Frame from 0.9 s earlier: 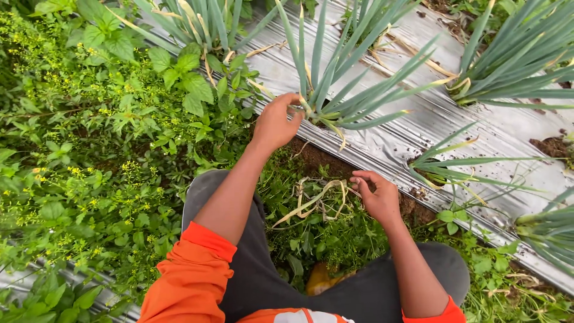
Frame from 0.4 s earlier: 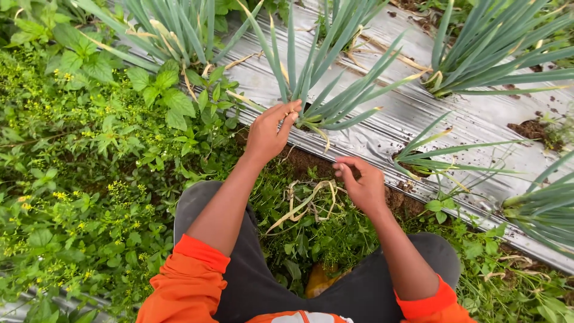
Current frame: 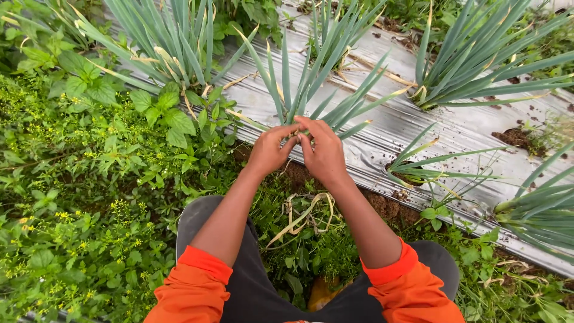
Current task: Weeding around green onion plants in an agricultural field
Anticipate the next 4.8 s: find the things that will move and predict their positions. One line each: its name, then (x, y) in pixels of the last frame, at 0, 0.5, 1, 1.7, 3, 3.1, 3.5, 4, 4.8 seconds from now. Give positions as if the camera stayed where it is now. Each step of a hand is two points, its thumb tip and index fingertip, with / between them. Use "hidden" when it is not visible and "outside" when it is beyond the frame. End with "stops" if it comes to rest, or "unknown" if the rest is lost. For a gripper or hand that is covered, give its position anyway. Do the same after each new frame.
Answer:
small dry onion leaf piece: (297, 133) (297, 133) (301, 135) (315, 142) (292, 131) (291, 131) (294, 133) (306, 147) (321, 193)
left hand: (295, 137)/(302, 126) (293, 135)/(303, 130) (293, 137)/(302, 136) (291, 134)/(287, 113) (291, 133)/(291, 129) (289, 133)/(291, 129) (290, 133)/(292, 132) (254, 119)/(257, 107) (239, 134)/(230, 135)
right hand: (302, 134)/(297, 122) (298, 135)/(297, 131) (304, 133)/(302, 133) (320, 142)/(317, 137) (293, 133)/(294, 130) (294, 131)/(292, 130) (293, 131)/(295, 130) (308, 151)/(305, 149) (321, 199)/(316, 196)

